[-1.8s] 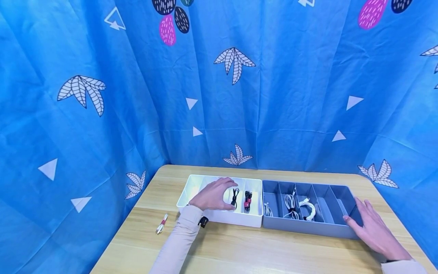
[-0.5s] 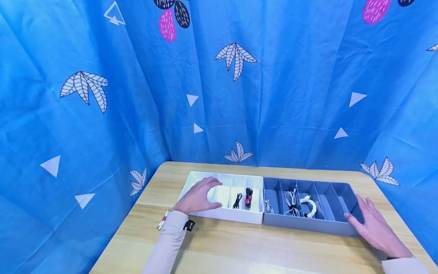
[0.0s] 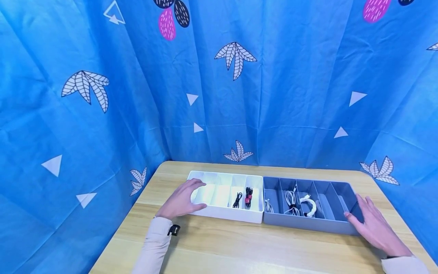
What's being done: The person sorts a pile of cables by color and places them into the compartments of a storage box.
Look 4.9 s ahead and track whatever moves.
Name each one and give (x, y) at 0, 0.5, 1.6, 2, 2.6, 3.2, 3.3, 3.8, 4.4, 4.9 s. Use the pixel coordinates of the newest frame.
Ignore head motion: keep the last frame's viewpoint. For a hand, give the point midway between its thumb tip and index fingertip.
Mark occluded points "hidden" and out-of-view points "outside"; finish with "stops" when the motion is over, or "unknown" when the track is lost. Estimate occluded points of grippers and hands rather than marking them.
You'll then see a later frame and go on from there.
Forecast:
left hand: (203, 195) (182, 197) (161, 212) (159, 217) (164, 217) (161, 218) (162, 218) (167, 218) (165, 216) (165, 216)

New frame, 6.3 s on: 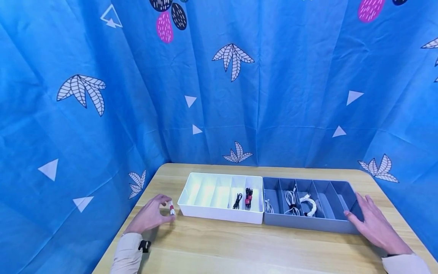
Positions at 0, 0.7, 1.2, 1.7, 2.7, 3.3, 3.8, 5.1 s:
white cable bundle with red tie: (172, 209) (178, 204) (184, 201) (196, 192) (225, 186) (239, 188) (258, 186) (299, 191)
left hand: (171, 210) (177, 205) (183, 202) (196, 194) (225, 188) (239, 189) (258, 188) (300, 194)

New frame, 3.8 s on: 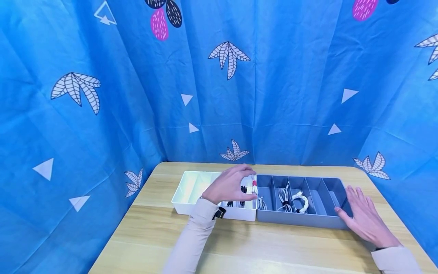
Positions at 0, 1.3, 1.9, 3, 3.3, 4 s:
white cable bundle with red tie: (255, 184) (295, 188) (312, 193) (321, 200) stops
left hand: (254, 186) (296, 191) (314, 196) (322, 203) stops

